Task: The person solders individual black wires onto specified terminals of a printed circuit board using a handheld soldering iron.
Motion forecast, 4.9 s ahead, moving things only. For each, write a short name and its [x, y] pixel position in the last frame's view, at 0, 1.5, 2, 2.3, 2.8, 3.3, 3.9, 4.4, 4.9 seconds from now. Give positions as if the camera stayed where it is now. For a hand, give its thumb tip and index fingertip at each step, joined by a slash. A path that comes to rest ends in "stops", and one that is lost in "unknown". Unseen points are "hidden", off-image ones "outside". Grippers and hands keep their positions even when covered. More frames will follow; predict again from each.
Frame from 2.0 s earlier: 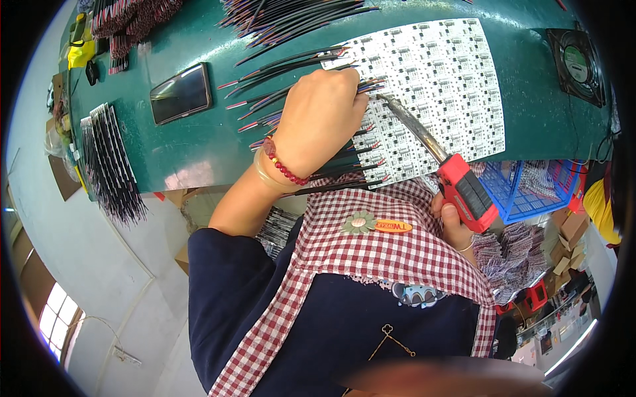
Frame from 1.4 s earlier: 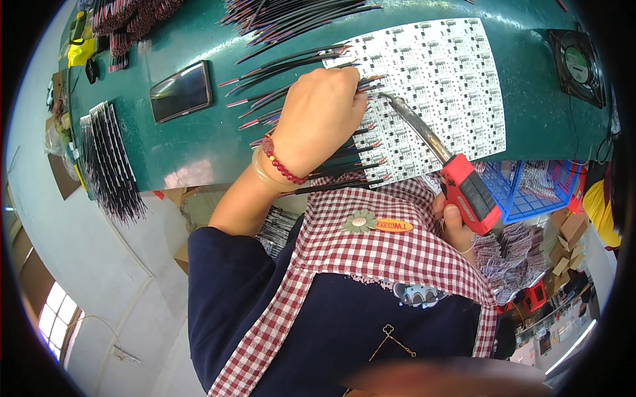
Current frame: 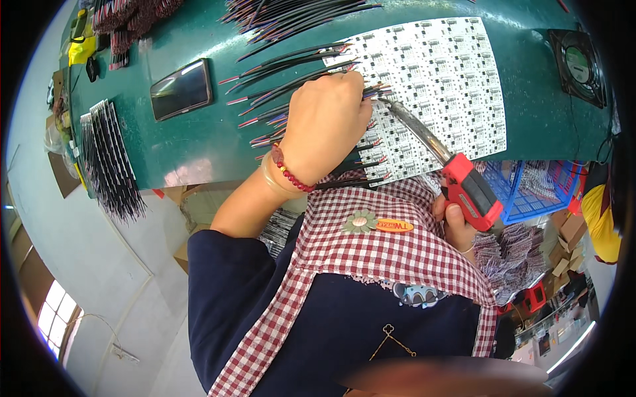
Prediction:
red soldering gun: [456, 167] [476, 181] [457, 175] [452, 178] stops
small bunch of black wires with blue and red tips: [369, 91] [352, 120] [358, 111] [361, 112] [363, 110] [363, 110] [367, 113] stops
left hand: [364, 100]/[350, 97] [361, 121]/[352, 110] [357, 115]/[353, 110] stops
right hand: [445, 206]/[440, 204] [471, 220]/[459, 184] [446, 212]/[440, 205] [439, 214]/[438, 209] stops

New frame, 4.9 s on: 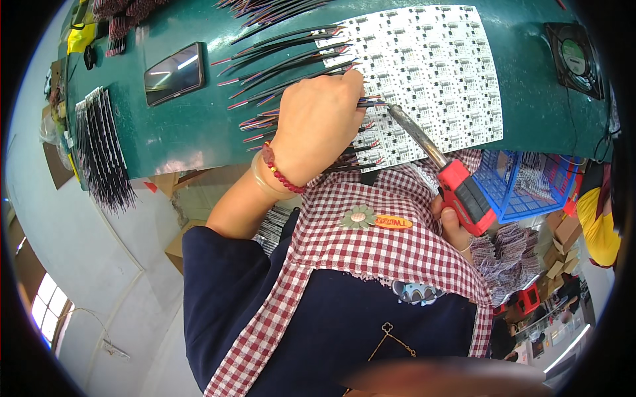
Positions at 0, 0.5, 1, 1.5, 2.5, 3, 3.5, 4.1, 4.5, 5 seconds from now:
red soldering gun: [452, 174] [464, 172] [476, 174] [458, 160] [445, 150] [450, 153] [460, 156] [456, 165] [445, 167] [445, 167]
small bunch of black wires with blue and red tips: [364, 101] [362, 99] [337, 80] [340, 81] [355, 87] [360, 84] [350, 80] [352, 101] [357, 98] [362, 96]
left hand: [353, 103]/[349, 97] [350, 101]/[344, 94] [343, 90]/[327, 79] [346, 94]/[336, 87] [351, 94]/[336, 96] [349, 92]/[337, 94] [347, 89]/[337, 83] [359, 104]/[348, 97] [353, 100]/[344, 97] [353, 99]/[343, 98]
right hand: [438, 210]/[437, 204] [447, 210]/[442, 193] [464, 215]/[457, 176] [448, 201]/[447, 168] [436, 191]/[433, 172] [435, 192]/[430, 191] [448, 195]/[439, 185] [453, 204]/[442, 177] [432, 205]/[431, 195] [432, 204]/[432, 195]

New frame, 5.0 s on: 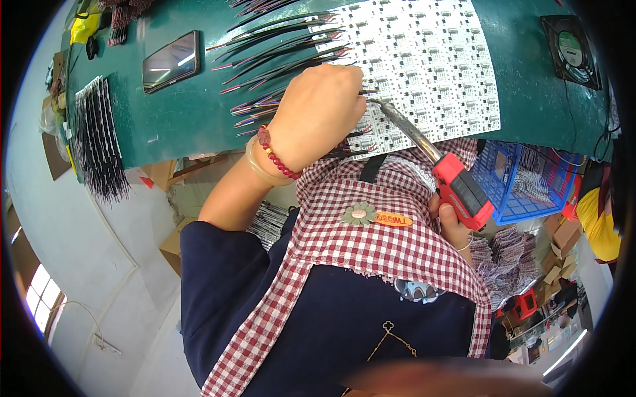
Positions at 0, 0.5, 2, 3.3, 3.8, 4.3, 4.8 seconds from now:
red soldering gun: [447, 168] [458, 173] [466, 176] [448, 179] [450, 182] [457, 184] [453, 180]
left hand: [356, 95]/[346, 93] [357, 96]/[346, 95] [359, 106]/[350, 99] [363, 112]/[353, 113] stops
right hand: [433, 206]/[433, 196] [448, 210]/[440, 202] [456, 214]/[446, 191] [435, 216]/[435, 206] [435, 219]/[435, 207] [439, 220]/[438, 209] [442, 217]/[440, 206]

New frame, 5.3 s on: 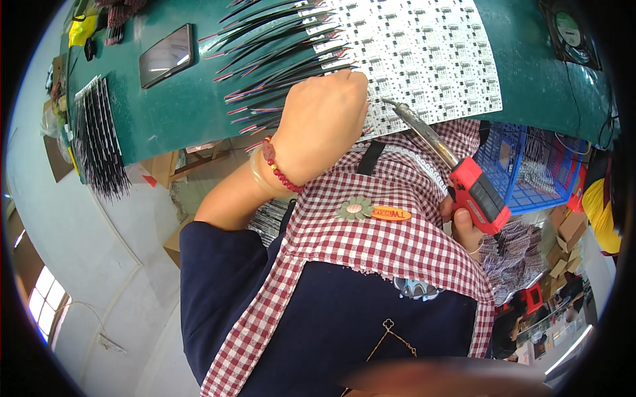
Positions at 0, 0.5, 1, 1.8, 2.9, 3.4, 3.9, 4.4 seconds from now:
red soldering gun: [465, 174] [454, 174] [459, 174] [505, 148] [500, 89] [508, 97] [452, 151] [454, 132]
white circuit board panel: [409, 55] [409, 55] [409, 55] [409, 55] [398, 40] [404, 27] stops
right hand: [452, 212]/[446, 204] [442, 210]/[441, 200] [446, 212]/[441, 203] [500, 189]/[477, 151] [508, 133]/[470, 101] [512, 146]/[473, 111] [444, 194]/[441, 182] [452, 179]/[451, 160]

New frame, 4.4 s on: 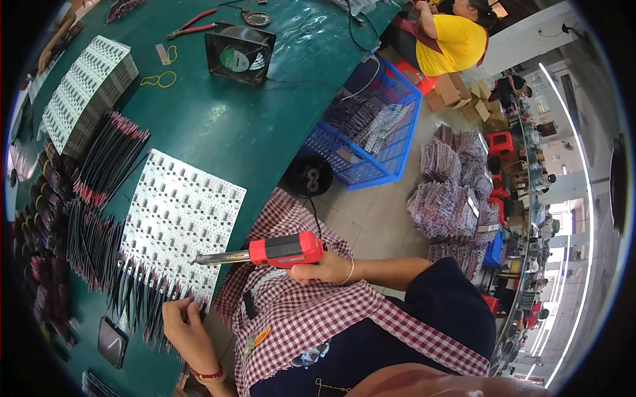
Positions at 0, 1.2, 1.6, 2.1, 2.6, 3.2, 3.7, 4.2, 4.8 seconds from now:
red soldering gun: [260, 252] [291, 250] [293, 253] [299, 261] [297, 260] [297, 256] [294, 263] [299, 256] [302, 197]
right hand: [290, 272]/[282, 262] [314, 276]/[300, 261] [317, 279]/[311, 275] [315, 287]/[315, 277] [315, 288]/[314, 276] [317, 284]/[314, 275] [312, 286]/[309, 274] [319, 283]/[311, 270] [327, 224]/[299, 220]

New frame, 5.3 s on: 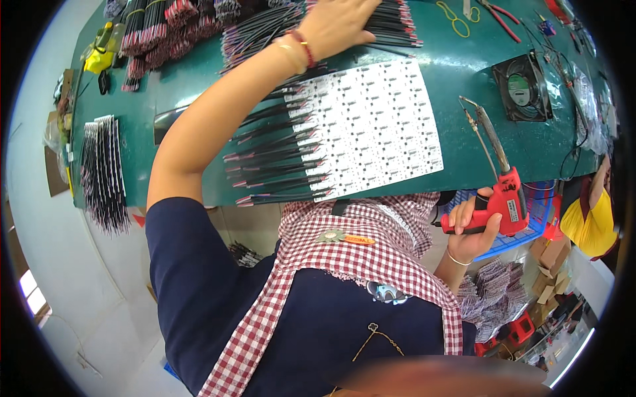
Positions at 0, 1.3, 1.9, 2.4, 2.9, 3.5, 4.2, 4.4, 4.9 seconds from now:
red soldering gun: [507, 182] [506, 165] [407, 119] [413, 139] [418, 135] [417, 137] [413, 145] stops
bunch of black wires with red tips: hidden [313, 58] [314, 85] [331, 99] [331, 100] [334, 102] [335, 106] stops
left hand: [372, 25]/outside [323, 71]/[316, 71] [321, 95]/[306, 93] [336, 109]/[319, 106] [338, 110]/[319, 108] [336, 112]/[319, 111] [334, 117]/[319, 112] stops
right hand: [504, 218]/[483, 187] [506, 213]/[478, 169] [415, 160]/[403, 154] [420, 176]/[411, 175] [425, 176]/[416, 168] [424, 177]/[413, 172] [419, 182]/[412, 180] stops

